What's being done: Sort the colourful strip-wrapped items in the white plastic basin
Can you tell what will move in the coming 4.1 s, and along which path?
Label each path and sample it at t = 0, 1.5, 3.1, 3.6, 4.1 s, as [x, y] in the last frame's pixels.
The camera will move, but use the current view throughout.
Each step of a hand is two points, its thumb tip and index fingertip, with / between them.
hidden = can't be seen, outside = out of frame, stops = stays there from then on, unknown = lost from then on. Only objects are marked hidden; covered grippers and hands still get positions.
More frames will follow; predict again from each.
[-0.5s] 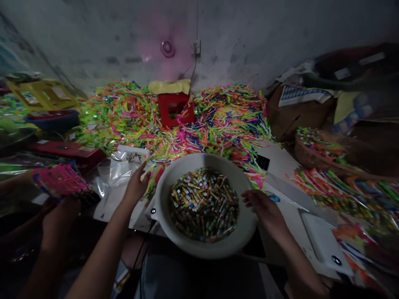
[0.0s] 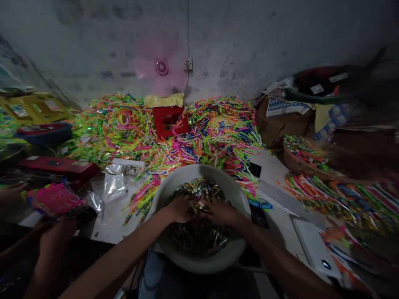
left hand: [194, 219]/[199, 202] [192, 237]/[187, 243] [190, 233]/[191, 236] unknown
right hand: [204, 215]/[202, 200] [194, 205]/[182, 197] unknown

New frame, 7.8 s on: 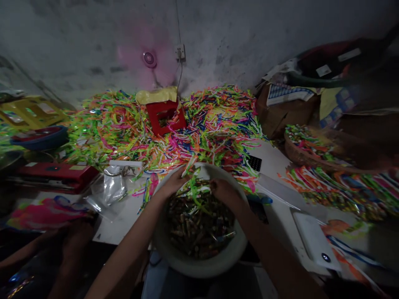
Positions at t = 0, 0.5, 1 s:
left hand: [193, 177]/[195, 172] [194, 199]/[192, 197] [194, 199]/[197, 199]
right hand: [211, 185]/[209, 184] [209, 210]/[207, 205] [214, 181]/[213, 180]

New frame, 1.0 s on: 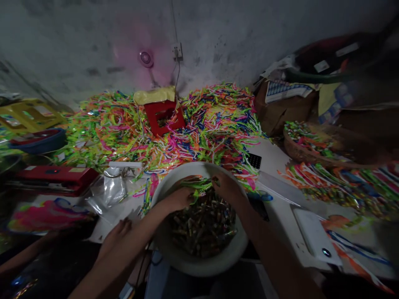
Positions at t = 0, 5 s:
left hand: [195, 198]/[197, 198] [189, 146]/[187, 143]

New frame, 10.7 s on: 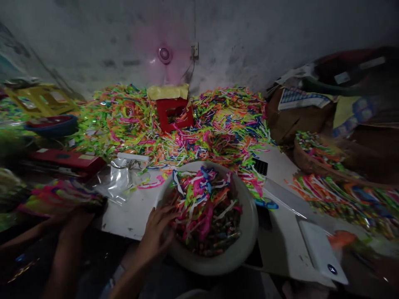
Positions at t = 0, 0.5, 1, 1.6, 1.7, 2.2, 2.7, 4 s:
pink and white strip: hidden hidden hidden [193, 210] [193, 210] [205, 220] [198, 216] [187, 218]
left hand: [170, 226]/[179, 215] [184, 227]/[194, 217] [192, 228]/[199, 220] [182, 216]/[185, 207] [182, 214]/[185, 206] [195, 222]/[196, 230] [152, 221]/[153, 224] [182, 213]/[185, 205]

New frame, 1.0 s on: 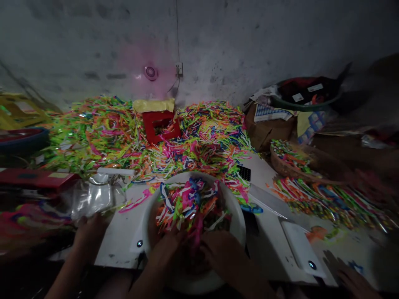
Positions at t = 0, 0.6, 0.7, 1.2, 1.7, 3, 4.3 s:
pink and white strip: hidden [182, 223] [182, 222] [195, 231] [188, 228] [176, 232] [177, 222]
left hand: [182, 242]/[190, 233] [171, 231]/[174, 221] [171, 229]/[174, 220] [184, 235]/[186, 243] [138, 240]/[139, 245] [171, 228]/[174, 218] [177, 224]/[177, 222]
right hand: [209, 251]/[209, 243] [207, 238]/[205, 236] [209, 229]/[206, 225] [206, 222]/[203, 214] [204, 223]/[206, 228] [209, 233]/[207, 236] [203, 249]/[195, 240]

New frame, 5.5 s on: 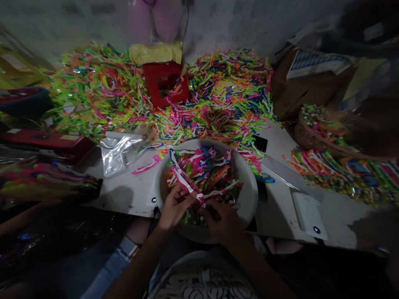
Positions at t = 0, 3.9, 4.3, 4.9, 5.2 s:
orange and white strip: hidden [200, 211] [197, 196] [190, 189] [193, 189]
left hand: [197, 193]/[193, 183] [190, 226]/[188, 206] [189, 201]/[189, 191] [196, 191]/[196, 186] [198, 192]/[196, 182]
right hand: [202, 210]/[202, 205] [215, 199]/[217, 191] [216, 200]/[217, 196] [211, 210]/[209, 207] [210, 210]/[214, 207]

